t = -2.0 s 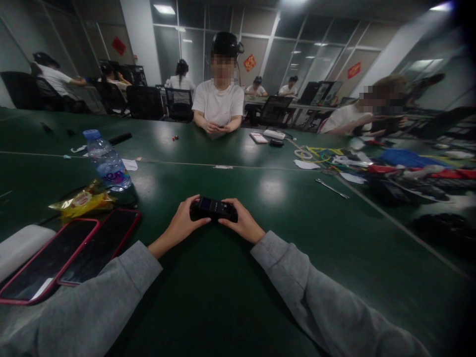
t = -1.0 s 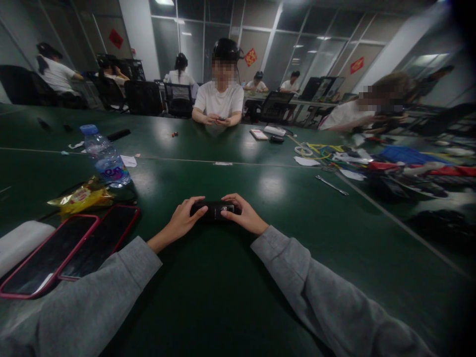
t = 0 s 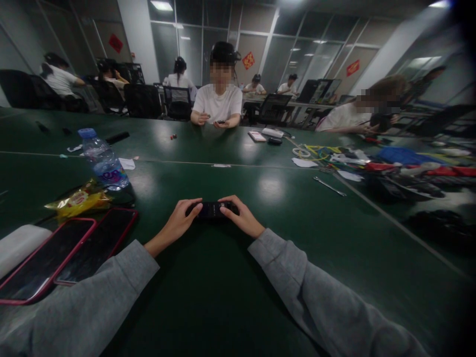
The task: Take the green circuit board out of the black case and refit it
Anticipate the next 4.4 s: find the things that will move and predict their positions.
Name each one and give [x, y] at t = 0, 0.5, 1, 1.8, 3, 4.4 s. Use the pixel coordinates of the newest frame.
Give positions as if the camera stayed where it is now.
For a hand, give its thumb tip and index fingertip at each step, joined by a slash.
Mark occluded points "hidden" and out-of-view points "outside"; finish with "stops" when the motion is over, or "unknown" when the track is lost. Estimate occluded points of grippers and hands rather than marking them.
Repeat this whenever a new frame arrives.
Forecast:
black device case cover: [213, 209] [215, 206] [221, 200] [238, 193] [238, 193] [216, 205]
left hand: [200, 206]/[201, 199] [204, 212]/[202, 196] [203, 217]/[201, 197] stops
right hand: [223, 209]/[220, 202] [217, 220]/[220, 198] [224, 208]/[229, 195] [238, 200]/[246, 190] [237, 200]/[245, 191] [220, 216]/[221, 199]

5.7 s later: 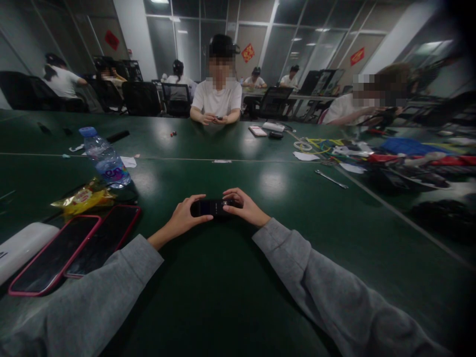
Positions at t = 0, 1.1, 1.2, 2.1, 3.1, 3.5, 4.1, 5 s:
black device case cover: [216, 207] [215, 203] [216, 202] [230, 186] [232, 189] stops
left hand: [210, 217]/[205, 196] [209, 212]/[203, 197] [209, 210]/[202, 197] [205, 211]/[201, 194] [203, 210]/[200, 195] [203, 210]/[200, 194] [201, 208]/[199, 191] [199, 207]/[200, 192]
right hand: [226, 209]/[225, 194] [225, 204]/[223, 195] [225, 203]/[222, 196] [234, 193]/[238, 183] [234, 198]/[240, 187] stops

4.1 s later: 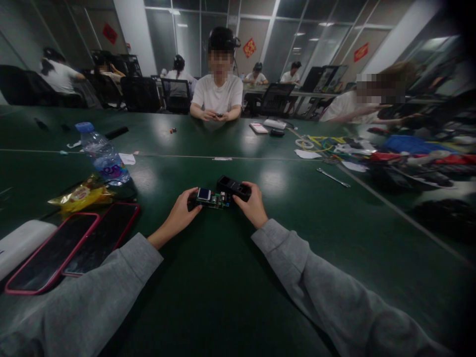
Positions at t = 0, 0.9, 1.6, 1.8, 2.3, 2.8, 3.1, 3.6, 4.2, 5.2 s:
black device case cover: [234, 187] [232, 188] [219, 192] [215, 197] [212, 206] [214, 204] [215, 204] [218, 201] stops
left hand: [200, 206]/[199, 189] [199, 205]/[200, 190] [199, 204]/[199, 190] [201, 206]/[198, 187] [209, 212]/[201, 189] [210, 214]/[204, 191] [211, 217]/[205, 190] [208, 210]/[205, 188] [207, 205]/[203, 186] [208, 210]/[201, 190]
right hand: [236, 197]/[242, 184] [235, 197]/[241, 184] [223, 204]/[227, 186] [221, 208]/[223, 191] [221, 216]/[219, 199] [222, 208]/[222, 194] [224, 205]/[225, 193] [228, 197]/[229, 189] [232, 194]/[230, 189] [221, 209]/[225, 193]

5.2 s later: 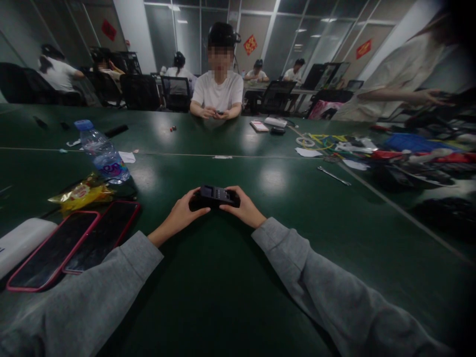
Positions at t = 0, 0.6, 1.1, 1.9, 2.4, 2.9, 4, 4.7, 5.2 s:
black device case cover: [219, 195] [230, 183] [234, 186] [233, 185] [224, 189] [219, 195] [214, 204] stops
right hand: [222, 207]/[225, 191] [233, 190]/[238, 182] [234, 193]/[241, 181] [234, 193]/[241, 182] [227, 198]/[233, 182] [222, 205]/[225, 188] [220, 215]/[220, 197] [223, 206]/[221, 193] [223, 208]/[224, 193]

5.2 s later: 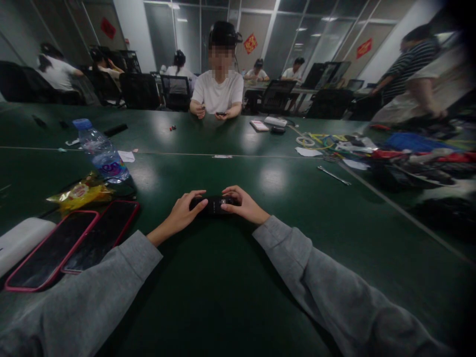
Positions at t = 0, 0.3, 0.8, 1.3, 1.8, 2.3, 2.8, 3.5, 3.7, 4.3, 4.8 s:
black device case cover: [215, 204] [216, 204] [216, 202] [217, 201] [216, 196] [217, 196] [236, 182] [235, 185] [233, 186] [222, 189] [214, 200]
left hand: [206, 201]/[206, 192] [202, 198]/[204, 192] [202, 197]/[204, 191] [202, 198]/[203, 192] [206, 206]/[202, 189] [205, 208]/[201, 187] [203, 206]/[202, 189] [202, 205]/[201, 190] [201, 205]/[202, 190] [203, 204]/[201, 191] [209, 209]/[198, 184]
right hand: [223, 207]/[224, 193] [224, 206]/[226, 192] [225, 204]/[225, 192] [224, 203]/[222, 192] [226, 196]/[224, 193] [222, 207]/[223, 190] [236, 190]/[246, 179] [235, 193]/[244, 181] [235, 194]/[241, 181] [225, 200]/[230, 181] [220, 212]/[219, 193]

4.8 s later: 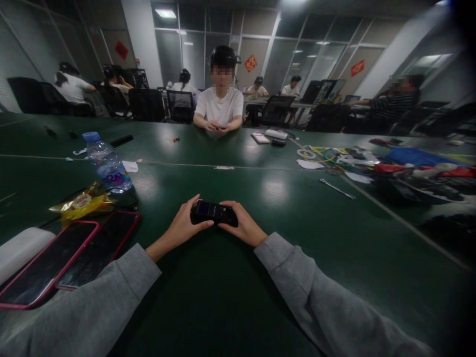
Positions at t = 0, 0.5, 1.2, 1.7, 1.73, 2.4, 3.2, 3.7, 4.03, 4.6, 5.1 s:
black device case cover: [215, 212] [214, 216] [217, 218] [216, 216] [216, 216] [217, 207] [241, 193] [238, 197] [238, 197] [226, 201] [222, 205]
left hand: [210, 222]/[199, 196] [211, 224]/[206, 206] [213, 229]/[208, 204] [211, 227]/[207, 202] [211, 226]/[206, 201] [206, 217]/[204, 197] [203, 218]/[202, 201] stops
right hand: [221, 226]/[220, 205] [222, 221]/[220, 206] [224, 221]/[224, 206] [224, 217]/[224, 206] [224, 217]/[224, 206] [225, 214]/[225, 198] [240, 201]/[251, 191] [239, 205]/[247, 194] [239, 206]/[247, 192] [230, 213]/[237, 194] [226, 217]/[229, 197]

